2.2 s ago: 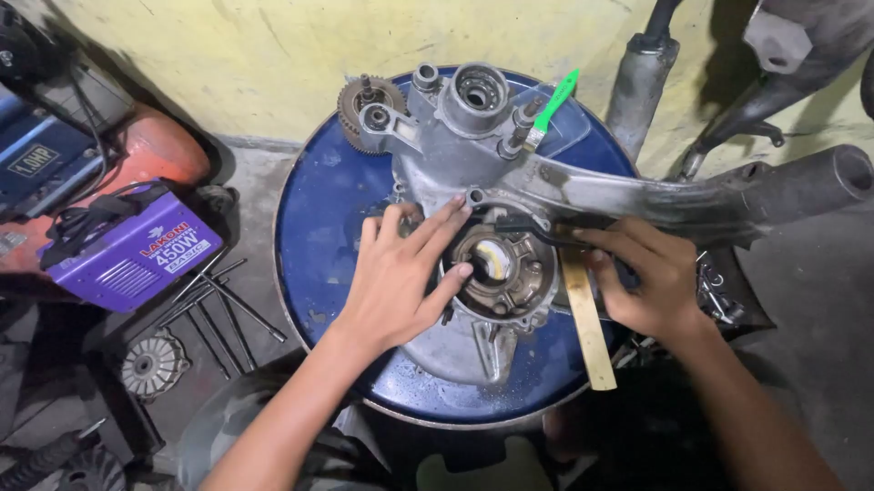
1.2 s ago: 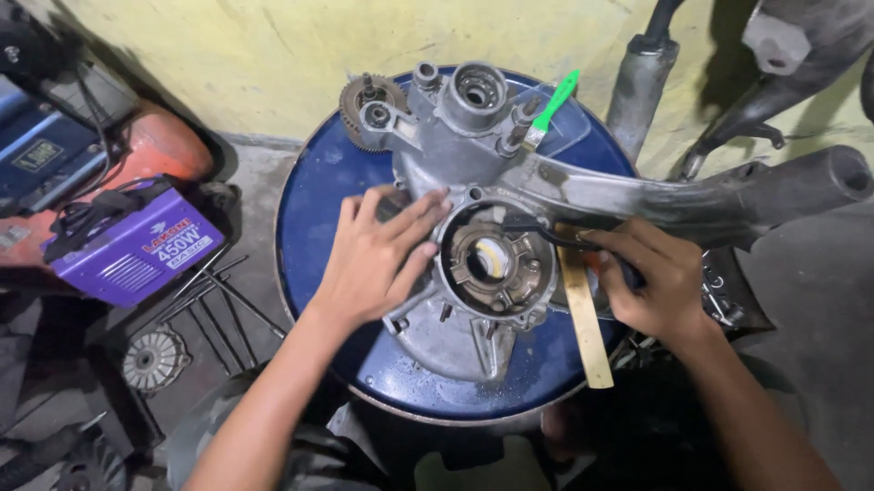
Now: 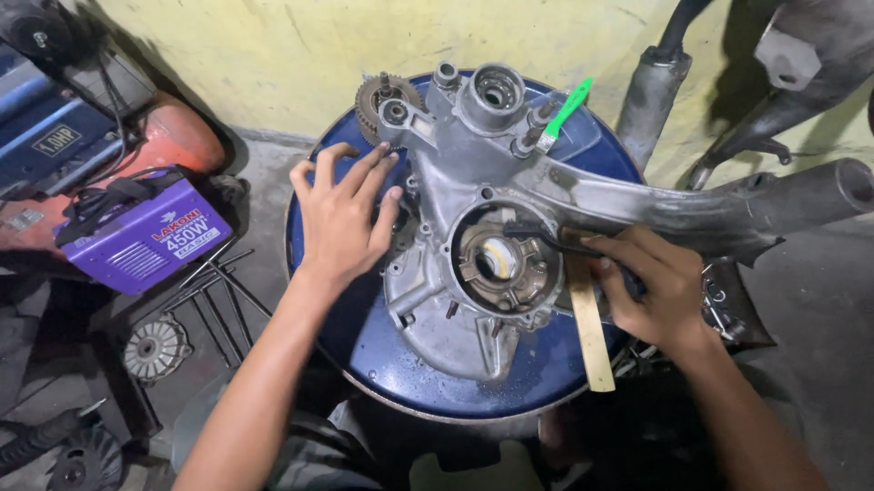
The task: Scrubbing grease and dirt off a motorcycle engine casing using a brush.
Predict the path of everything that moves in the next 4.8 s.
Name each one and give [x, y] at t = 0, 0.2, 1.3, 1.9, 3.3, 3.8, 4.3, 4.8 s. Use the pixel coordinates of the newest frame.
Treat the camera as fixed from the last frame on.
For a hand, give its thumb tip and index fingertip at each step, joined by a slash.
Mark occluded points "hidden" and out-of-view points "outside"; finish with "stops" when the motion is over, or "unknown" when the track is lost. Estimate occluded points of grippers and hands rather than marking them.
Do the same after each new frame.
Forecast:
green-handled paintbrush: [561, 117] [561, 117] [561, 117] [561, 117] [566, 108] outside [431, 217] [426, 186]
left hand: [400, 192]/[400, 159] [458, 252]/[464, 203] [446, 262]/[453, 216] [433, 260]/[439, 219] [426, 249]/[422, 222] [422, 243]/[421, 216] [383, 223]/[381, 219] [380, 221]/[377, 224]
right hand: [603, 254]/[585, 248] [599, 252]/[580, 246] [599, 256]/[580, 246] [652, 300]/[659, 299] [555, 133]/[550, 133] [628, 8]/outside [445, 218]/[446, 205] [428, 189]/[436, 181]

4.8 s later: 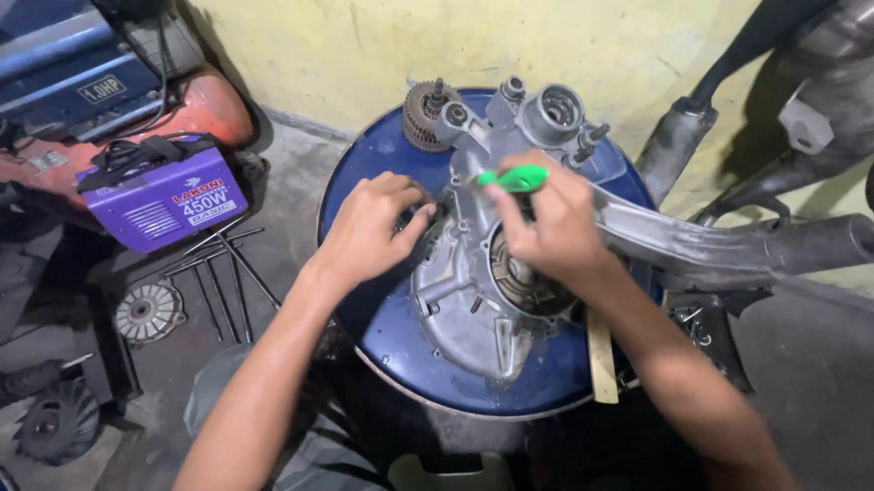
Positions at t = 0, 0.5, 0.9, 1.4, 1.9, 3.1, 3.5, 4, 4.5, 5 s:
green-handled paintbrush: [503, 180] [548, 164] [571, 140] [553, 168] [567, 207] [476, 107] [449, 179] [407, 154] [473, 203] [481, 199]
left hand: [431, 212]/[425, 215] [433, 203]/[428, 202] [432, 203]/[430, 204] [428, 208]/[423, 211] [440, 215]/[433, 216] [458, 231]/[462, 189] [451, 235]/[455, 209] [450, 231]/[455, 211] [423, 205]/[425, 195] [420, 207]/[418, 198]
right hand: [485, 188]/[494, 182] [524, 168]/[539, 167] [537, 143]/[551, 137] [530, 174]/[529, 159] [556, 216]/[560, 206] [475, 106]/[464, 108] [455, 174]/[450, 172] [432, 149]/[419, 146] [481, 221]/[463, 198] [470, 208]/[469, 203]

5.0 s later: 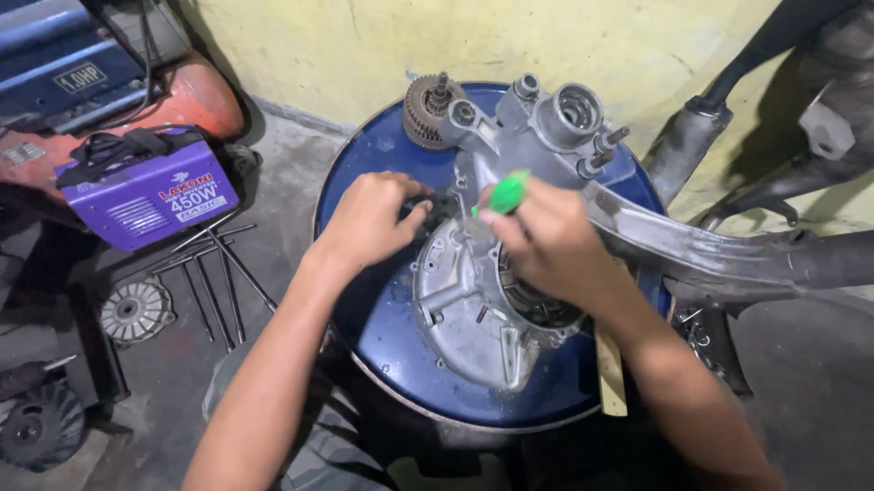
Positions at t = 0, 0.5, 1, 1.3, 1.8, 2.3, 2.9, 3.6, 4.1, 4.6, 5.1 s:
green-handled paintbrush: [496, 205] [499, 209] [449, 224] [448, 247] [447, 238] [452, 205] [531, 161] [483, 171] [440, 198] [438, 200] [517, 158]
left hand: [425, 207]/[422, 197] [429, 207]/[422, 193] [415, 201]/[409, 188] [409, 197]/[405, 184] [407, 193]/[406, 182] [406, 194]/[404, 184] [410, 197]/[409, 187] [410, 199]/[405, 187] [414, 200]/[409, 185] [414, 203]/[410, 188] [413, 194]/[414, 151]
right hand: [483, 214]/[481, 208] [482, 217]/[482, 210] [445, 234]/[443, 229] [442, 258]/[445, 249] [443, 245]/[438, 232] [447, 212]/[439, 204] [518, 174]/[521, 167] [486, 194]/[463, 162] [439, 215]/[437, 200] [441, 216]/[438, 205] [510, 156]/[517, 154]

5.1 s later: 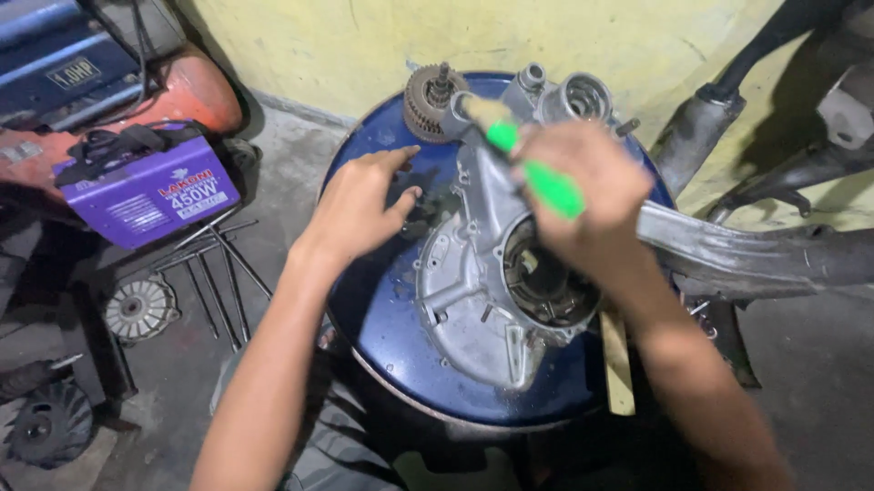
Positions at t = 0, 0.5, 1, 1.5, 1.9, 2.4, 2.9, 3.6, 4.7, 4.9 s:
green-handled paintbrush: [522, 155] [490, 201] [476, 206] [457, 231] [483, 207] [496, 222] [490, 218] [564, 159] [564, 159] [544, 162]
left hand: [414, 192]/[414, 147] [434, 177]/[434, 110] [423, 172]/[450, 108] [431, 170]/[449, 114] [434, 164]/[447, 111] [434, 166]/[448, 111] [435, 166]/[449, 112] [433, 164]/[447, 108] [442, 168]/[444, 109] [442, 163]/[443, 108]
right hand: [515, 154]/[521, 151] [514, 230]/[474, 210] [496, 243]/[456, 223] [473, 259]/[444, 241] [495, 253]/[471, 237] [486, 244]/[488, 250] [476, 239]/[483, 254] [546, 165]/[557, 139] [552, 166]/[566, 144] [542, 170]/[545, 148]

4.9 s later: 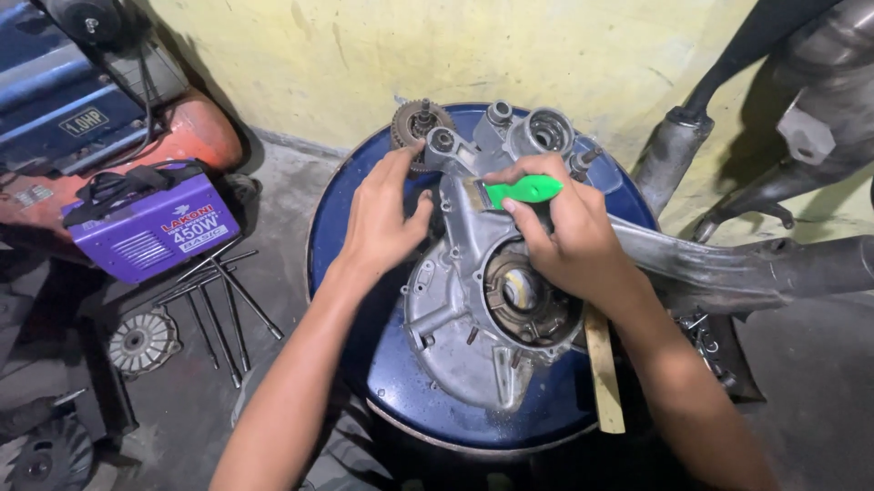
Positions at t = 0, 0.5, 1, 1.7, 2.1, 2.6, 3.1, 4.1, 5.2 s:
green-handled paintbrush: [509, 192] [473, 204] [479, 204] [482, 191] [462, 228] [507, 215] [517, 204] stops
left hand: [422, 195]/[421, 144] [424, 195]/[425, 146] [423, 195]/[423, 145] [421, 191]/[427, 142] [418, 194]/[428, 149] [452, 255]/[459, 211] [456, 249]/[458, 209] stops
right hand: [509, 200]/[510, 179] [473, 221]/[469, 224] [487, 225]/[466, 222] [491, 227]/[468, 218] [474, 244]/[453, 231] [503, 209]/[507, 214] [512, 201]/[516, 206] stops

